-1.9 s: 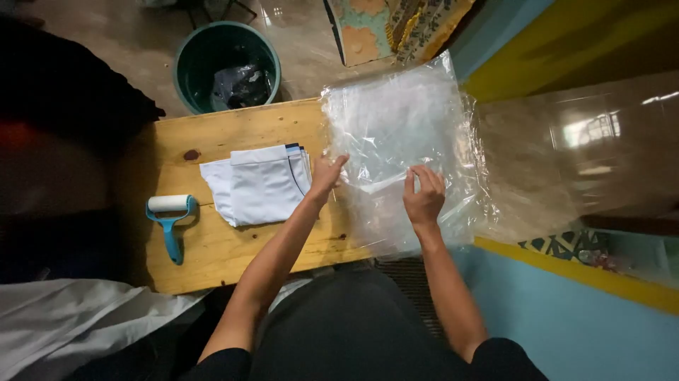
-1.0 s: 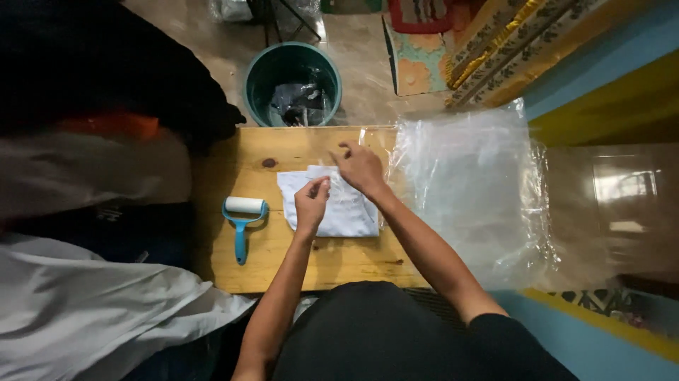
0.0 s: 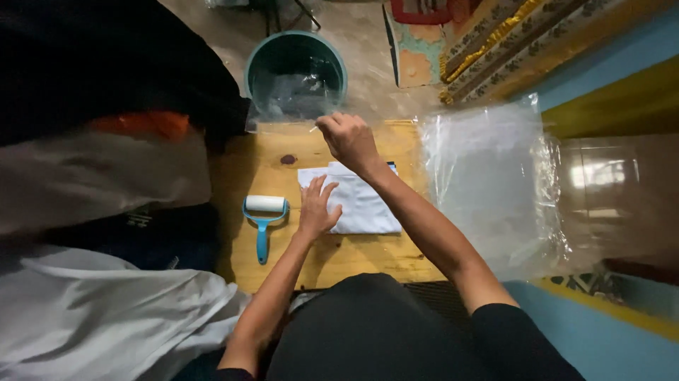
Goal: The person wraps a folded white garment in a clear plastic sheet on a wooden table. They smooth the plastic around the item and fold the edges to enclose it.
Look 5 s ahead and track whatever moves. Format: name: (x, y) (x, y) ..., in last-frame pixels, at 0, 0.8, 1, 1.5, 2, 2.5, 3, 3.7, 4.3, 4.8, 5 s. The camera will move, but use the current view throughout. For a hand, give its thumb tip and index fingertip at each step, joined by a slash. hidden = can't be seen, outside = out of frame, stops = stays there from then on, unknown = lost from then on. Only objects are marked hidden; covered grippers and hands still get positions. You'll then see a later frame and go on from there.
folded white garment: (352, 199) (355, 211) (359, 213) (369, 209) (369, 209) (369, 209) (369, 209) (371, 219) (371, 235) (376, 256) (366, 254)
clear plastic bag: (297, 111) (354, 110) (363, 106) (333, 155) (324, 157) (303, 177) (326, 168) (356, 172) (370, 158) (347, 160) (343, 159)
left hand: (339, 206)/(337, 183) (347, 192)/(330, 176) (362, 188)/(345, 169) (322, 157)/(329, 139) (335, 163)/(371, 157) (300, 187)/(315, 177) (310, 176)/(323, 168) (358, 212)/(339, 192) (364, 208)/(336, 199) (369, 244)/(368, 222) (366, 229)/(357, 217)
right hand: (325, 130)/(320, 124) (406, 88)/(399, 85) (414, 93)/(409, 91) (341, 200)/(340, 190) (365, 175)/(377, 146) (316, 207)/(321, 183) (331, 218)/(331, 196) (369, 176)/(364, 166) (388, 166)/(385, 155) (363, 182)/(359, 169) (362, 192)/(356, 181)

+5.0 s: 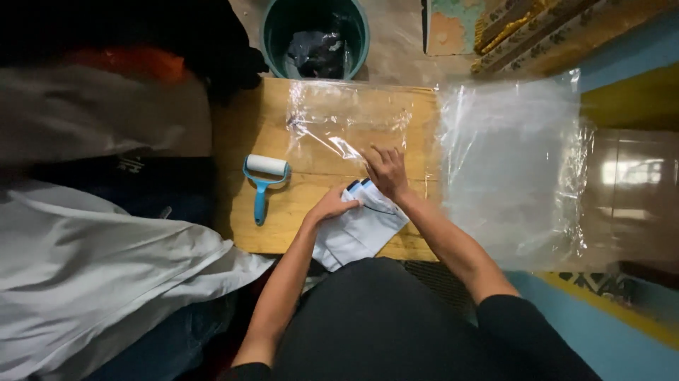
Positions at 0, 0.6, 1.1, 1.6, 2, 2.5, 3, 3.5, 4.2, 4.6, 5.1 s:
folded white garment: (356, 225) (364, 228) (365, 233) (366, 211) (366, 197) (372, 196) (368, 193) (365, 191) (362, 172) (373, 163) (380, 167)
clear plastic bag: (348, 125) (353, 121) (362, 129) (369, 126) (373, 119) (351, 107) (342, 114) (340, 120) (362, 124) (369, 124) (374, 129)
left hand: (364, 201)/(357, 188) (384, 202)/(373, 186) (383, 211)/(379, 200) (362, 175)/(342, 155) (338, 176)/(327, 150) (344, 173)/(327, 151) (344, 180)/(322, 152) (342, 179)/(335, 164) (329, 151)/(321, 152) (344, 134)/(333, 129) (349, 152)/(334, 123)
right hand: (365, 162)/(360, 150) (381, 132)/(379, 121) (383, 164)/(379, 155) (383, 167)/(382, 160) (387, 165)/(383, 154) (396, 152)/(423, 139) (385, 142)/(402, 136) (398, 138)/(397, 136) (396, 155)/(401, 140) (395, 161)/(404, 147) (395, 176)/(397, 176)

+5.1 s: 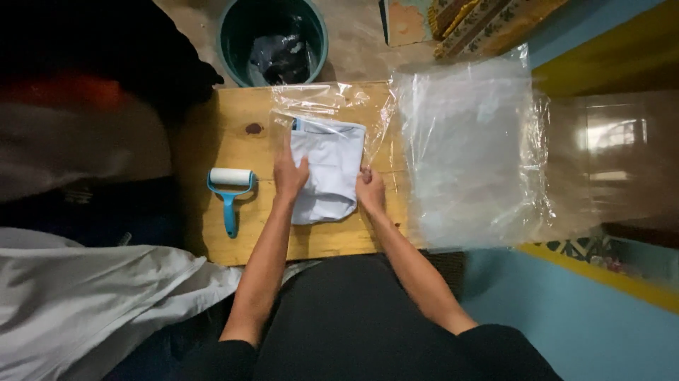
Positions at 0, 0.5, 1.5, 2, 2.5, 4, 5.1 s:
folded white garment: (327, 169) (325, 163) (322, 148) (319, 166) (308, 142) (308, 128) (311, 130)
clear plastic bag: (331, 129) (331, 133) (328, 134) (320, 144) (308, 130) (327, 147) (324, 143)
left hand: (306, 156)/(287, 129) (315, 179)/(301, 182) (295, 161)/(257, 136) (297, 184)/(289, 186) (280, 144)/(274, 151) (330, 154)/(320, 155) (269, 160)/(251, 164)
right hand: (358, 173)/(361, 172) (362, 179)/(361, 172) (362, 177)/(373, 154) (348, 190)/(355, 190) (345, 142)/(352, 146) (369, 203)/(368, 208) (358, 159)/(362, 161)

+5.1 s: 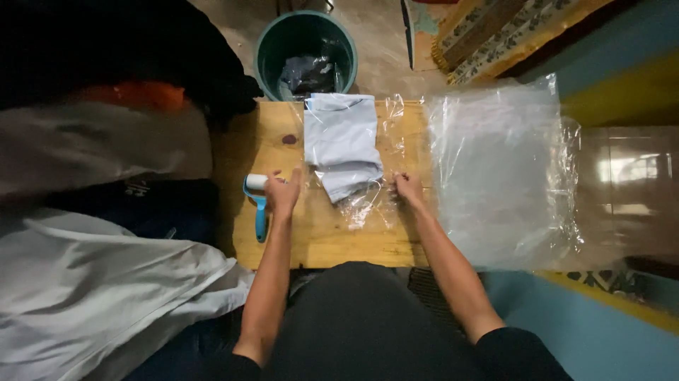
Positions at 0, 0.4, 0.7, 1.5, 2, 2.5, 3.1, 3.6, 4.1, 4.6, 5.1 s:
folded white garment: (343, 145) (345, 151) (350, 167) (348, 171) (345, 170) (343, 181) (347, 181) (355, 187) (355, 189) (352, 198) (349, 188)
clear plastic bag: (353, 159) (352, 160) (360, 182) (357, 185) (353, 184) (349, 193) (358, 193) (361, 200) (367, 202) (358, 202) (353, 190)
left hand: (301, 171)/(283, 175) (306, 195)/(305, 193) (317, 211)/(303, 205) (323, 179)/(312, 176) (312, 174)/(313, 179) (308, 158)/(306, 155) (324, 229)/(326, 231) (329, 213)/(323, 212) (326, 217)/(324, 215) (307, 202)/(308, 202) (285, 199)/(273, 190)
right hand: (385, 176)/(388, 177) (392, 183)/(393, 182) (407, 187)/(409, 180) (361, 199)/(357, 179) (356, 183)/(356, 180) (354, 197)/(346, 176) (347, 185)/(345, 181) (358, 207)/(356, 204) (350, 219)/(349, 203) (311, 149)/(313, 138) (357, 126)/(363, 112)

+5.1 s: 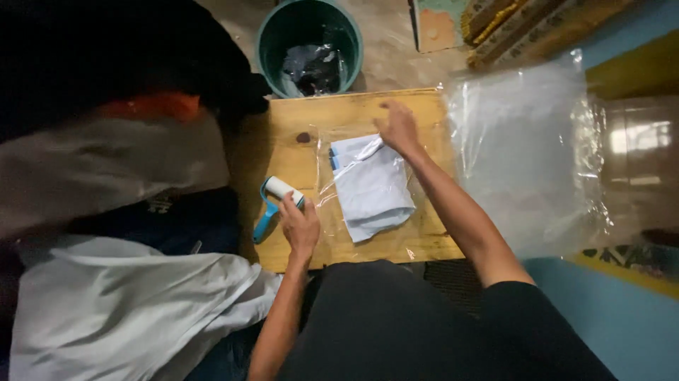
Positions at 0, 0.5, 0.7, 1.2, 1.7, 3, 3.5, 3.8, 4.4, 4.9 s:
folded white garment: (371, 185) (372, 184) (372, 182) (372, 184) (370, 183) (367, 153) (355, 147) (359, 154) (378, 163) (370, 164)
clear plastic bag: (373, 185) (379, 192) (377, 191) (372, 189) (373, 192) (362, 159) (362, 155) (369, 162) (375, 173) (372, 175)
left hand: (306, 200)/(293, 192) (369, 195)/(347, 172) (371, 193)/(345, 170) (366, 174)/(345, 152) (342, 159)/(324, 147) (343, 147)/(342, 134) (422, 147)/(419, 130) (415, 130)/(412, 116) (351, 190)/(339, 177) (313, 213)/(309, 209)
right hand: (375, 118)/(380, 103) (402, 173)/(421, 159) (401, 168)/(421, 155) (373, 167)/(374, 144) (397, 153)/(404, 136) (418, 174)/(422, 177) (417, 205)/(418, 200) (436, 202)/(430, 200) (430, 212)/(427, 217) (383, 167)/(381, 157)

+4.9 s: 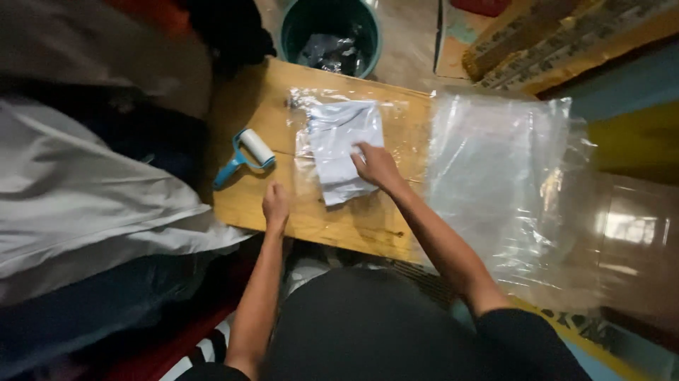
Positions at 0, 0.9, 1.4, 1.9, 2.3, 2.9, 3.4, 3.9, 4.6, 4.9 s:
clear plastic bag: (345, 162) (333, 154) (343, 154) (336, 164) (339, 163) stops
left hand: (279, 183)/(278, 180) (260, 192)/(266, 194) (315, 220)/(318, 184) (348, 241)/(354, 232) (354, 209)/(353, 195) (347, 185)/(324, 159) (333, 164)/(308, 165) (339, 159)/(319, 160) (348, 167)/(324, 166) (342, 166)/(334, 172)
right hand: (353, 154)/(355, 146) (302, 107)/(301, 92) (356, 222)/(372, 194) (374, 217)/(378, 208) (379, 211)/(376, 206) (383, 208)/(385, 202) (378, 179)/(377, 181) (378, 177)/(377, 178) (381, 180)/(379, 182) (372, 179)/(374, 178)

